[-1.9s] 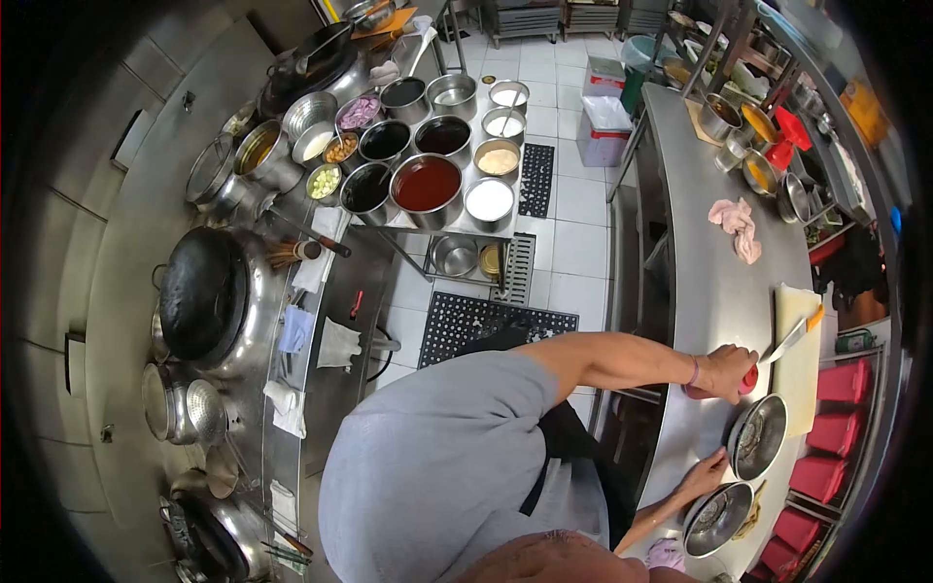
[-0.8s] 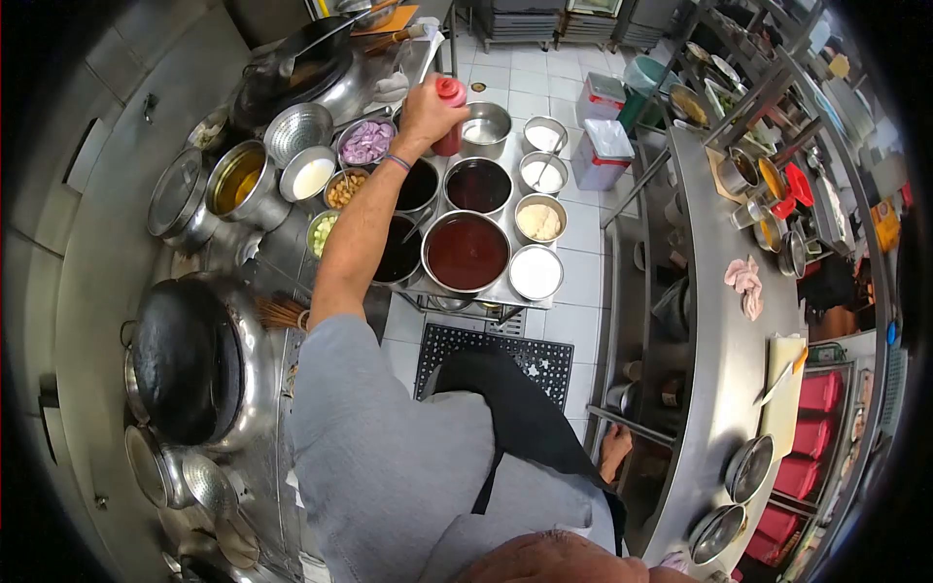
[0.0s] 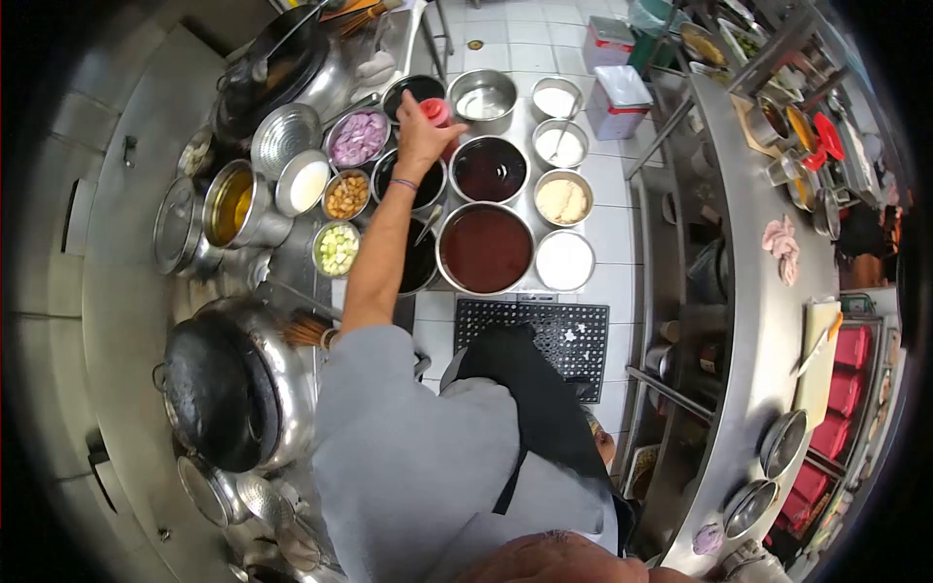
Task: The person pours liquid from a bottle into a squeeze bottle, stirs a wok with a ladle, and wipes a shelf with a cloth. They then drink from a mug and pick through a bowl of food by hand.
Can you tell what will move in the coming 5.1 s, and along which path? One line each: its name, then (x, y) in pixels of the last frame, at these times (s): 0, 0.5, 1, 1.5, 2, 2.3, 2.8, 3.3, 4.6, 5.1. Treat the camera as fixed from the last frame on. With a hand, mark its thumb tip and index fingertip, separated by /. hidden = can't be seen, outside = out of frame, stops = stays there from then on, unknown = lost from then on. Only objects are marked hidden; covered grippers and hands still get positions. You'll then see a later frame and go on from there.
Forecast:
long steel ladle: (297, 294) (297, 294) (297, 294) (297, 294) (297, 294) (297, 294) (297, 294) (259, 283) (181, 304) (292, 288)
left hand: (461, 123)/(411, 91) (640, 418)/(666, 395) (592, 472)/(612, 462) (569, 548)/(580, 547) (541, 559)/(539, 563) (548, 531)/(542, 536) (514, 531)/(503, 535) (455, 491)/(445, 495) (412, 484)/(411, 485) (292, 462)/(293, 464)
right hand: (600, 432)/(601, 434) (556, 470)/(548, 472) (499, 474)/(497, 472) (455, 491)/(456, 484) (431, 432)/(432, 427) (411, 413)/(405, 415) (372, 326)/(360, 308) (296, 319)/(293, 305) (220, 328)/(216, 318) (344, 314)/(325, 295)

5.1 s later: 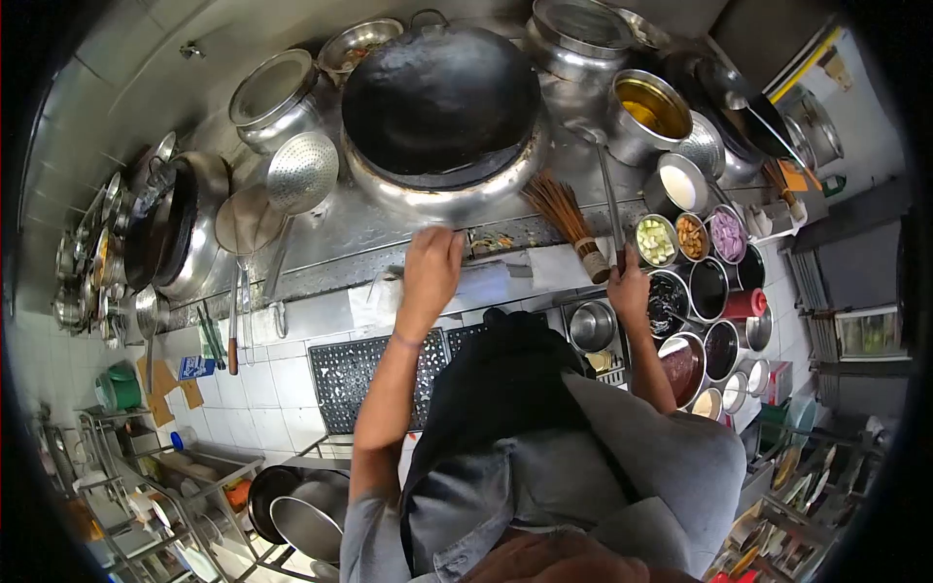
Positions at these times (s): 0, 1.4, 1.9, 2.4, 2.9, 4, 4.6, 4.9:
left hand: (458, 242)/(450, 241) (479, 164)/(466, 169) (413, 378)/(400, 373) (489, 460)/(493, 460) (435, 479)/(444, 473) (205, 446)/(213, 446) (109, 502)/(93, 482) (85, 473)/(75, 463)
right hand: (616, 266)/(628, 243) (506, 261)/(499, 243) (467, 296)/(464, 292) (354, 406)/(366, 393) (348, 431)/(346, 423) (259, 395)/(257, 388) (212, 360)/(212, 357) (227, 336)/(233, 332)

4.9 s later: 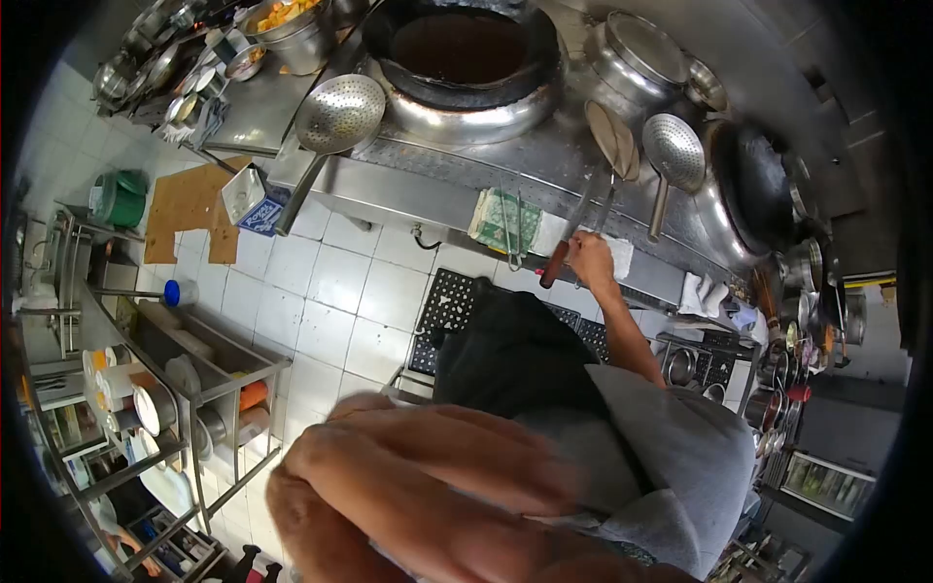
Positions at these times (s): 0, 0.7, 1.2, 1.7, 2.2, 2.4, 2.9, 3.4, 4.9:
fine mesh strainer: (612, 140) (610, 135) (607, 10) (518, 7) (456, 33) (436, 32) (461, 1) (506, 39) (471, 24)
left hand: outside (604, 241)/(641, 133) (409, 231)/(668, 192) (377, 107)/(657, 437) (276, 270)/(379, 284) (271, 286)/(350, 278) (296, 297)/(361, 277) (298, 313)/(337, 290) (343, 284)/(363, 276)
right hand: (573, 239)/(577, 239) (605, 216)/(621, 197) (587, 138)/(589, 125) (534, 89)/(532, 91) (492, 103)/(488, 102) (484, 104)/(479, 101) (506, 96)/(493, 92) (542, 94)/(541, 105) (508, 91)/(503, 84)

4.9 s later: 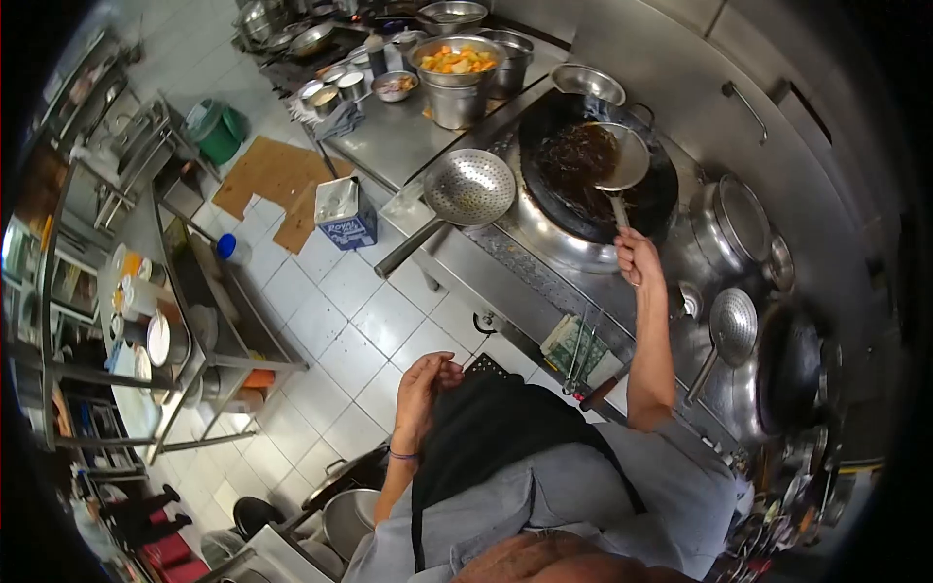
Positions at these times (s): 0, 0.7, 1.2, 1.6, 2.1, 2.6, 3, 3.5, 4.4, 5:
fine mesh strainer: (612, 156) (583, 139) (778, 150) (836, 247) (803, 243) (697, 270) (690, 290) (690, 290) hidden hidden
left hand: (434, 357)/(452, 356) (468, 352)/(480, 355) (512, 340)/(521, 347) (539, 341)/(542, 347) (547, 346)/(547, 352) (552, 360)/(550, 361) (507, 355)/(502, 350) (407, 264)/(395, 257) (448, 441)/(441, 440) (470, 498)/(473, 500)
right hand: (624, 237)/(622, 229) (608, 245)/(605, 235) (735, 238)/(740, 225) (791, 288)/(805, 283) (759, 322)/(768, 314) (652, 378)/(673, 367) (646, 378)/(661, 371) (581, 343)/(585, 328) (497, 396)/(492, 382) (506, 384)/(495, 371)

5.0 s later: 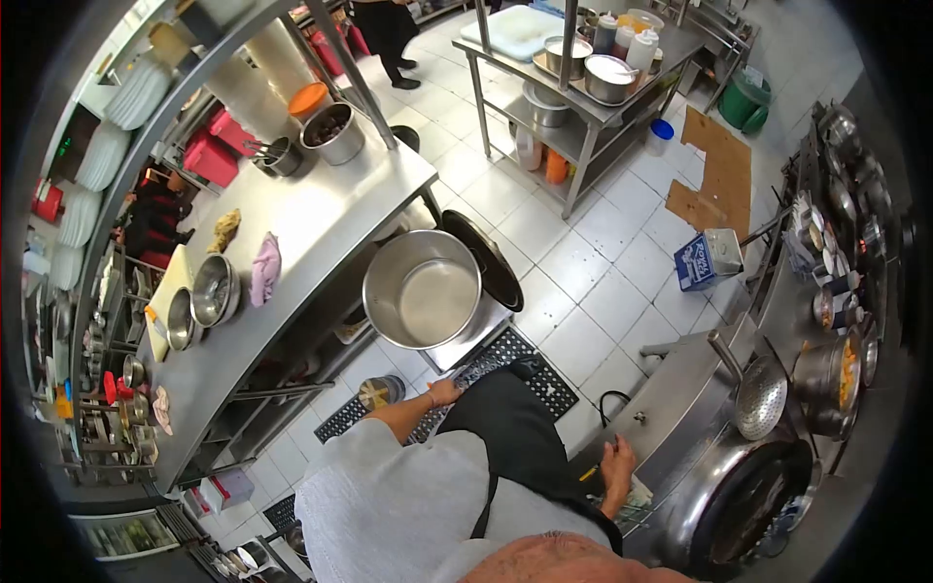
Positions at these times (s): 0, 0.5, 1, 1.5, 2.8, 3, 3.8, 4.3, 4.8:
lilac cloth: (265, 270) (265, 270) (265, 270) (265, 270) (265, 270) (266, 272) (304, 380) (392, 402) (397, 432)
round can with taped lid: (380, 392) (380, 392) (380, 392) (380, 392) (380, 392) (380, 392) (380, 392) (380, 392) (385, 415)
left hand: (462, 392)/(456, 394) (404, 461)/(397, 462) (385, 468)/(387, 463) (366, 505)/(368, 504) (328, 492)/(333, 492) (310, 463)/(310, 459) (328, 489)/(335, 489) (365, 427)/(366, 420) (378, 417)/(372, 408)
right hand: (606, 445)/(617, 433) (577, 473)/(586, 460) (554, 461)/(563, 447) (440, 473)/(444, 459) (274, 322)/(275, 308) (263, 284)/(264, 262) (301, 391)/(297, 381) (382, 395)/(390, 394) (388, 425)/(394, 418)

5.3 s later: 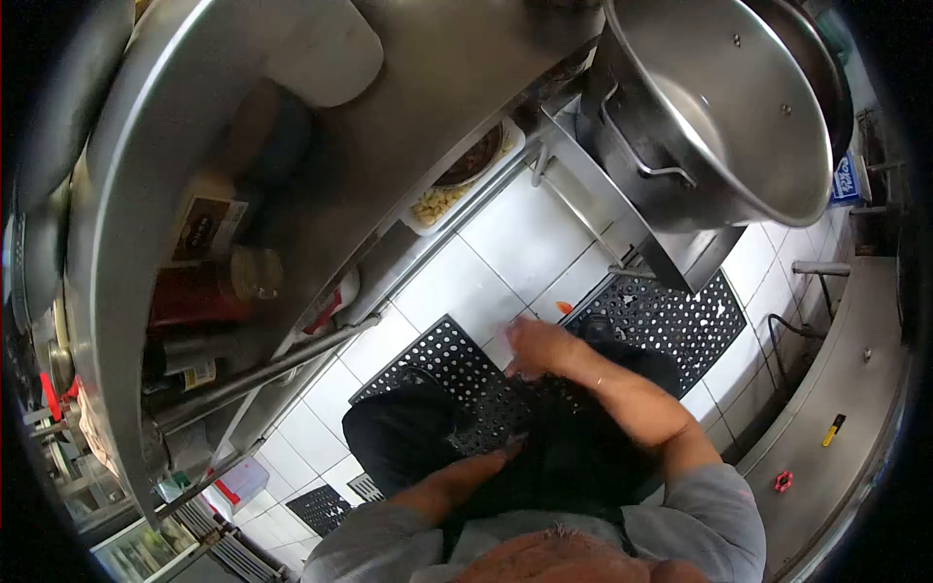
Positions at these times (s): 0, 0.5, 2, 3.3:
lilac cloth: (518, 354) (505, 355) (471, 60) (402, 241)
left hand: (544, 443)/(542, 437) (548, 433)/(547, 420) (405, 389)/(396, 367) (407, 375)/(397, 354)
right hand: (519, 370)/(512, 343) (528, 353)/(513, 342) (471, 64)/(469, 42) (406, 191)/(398, 167)

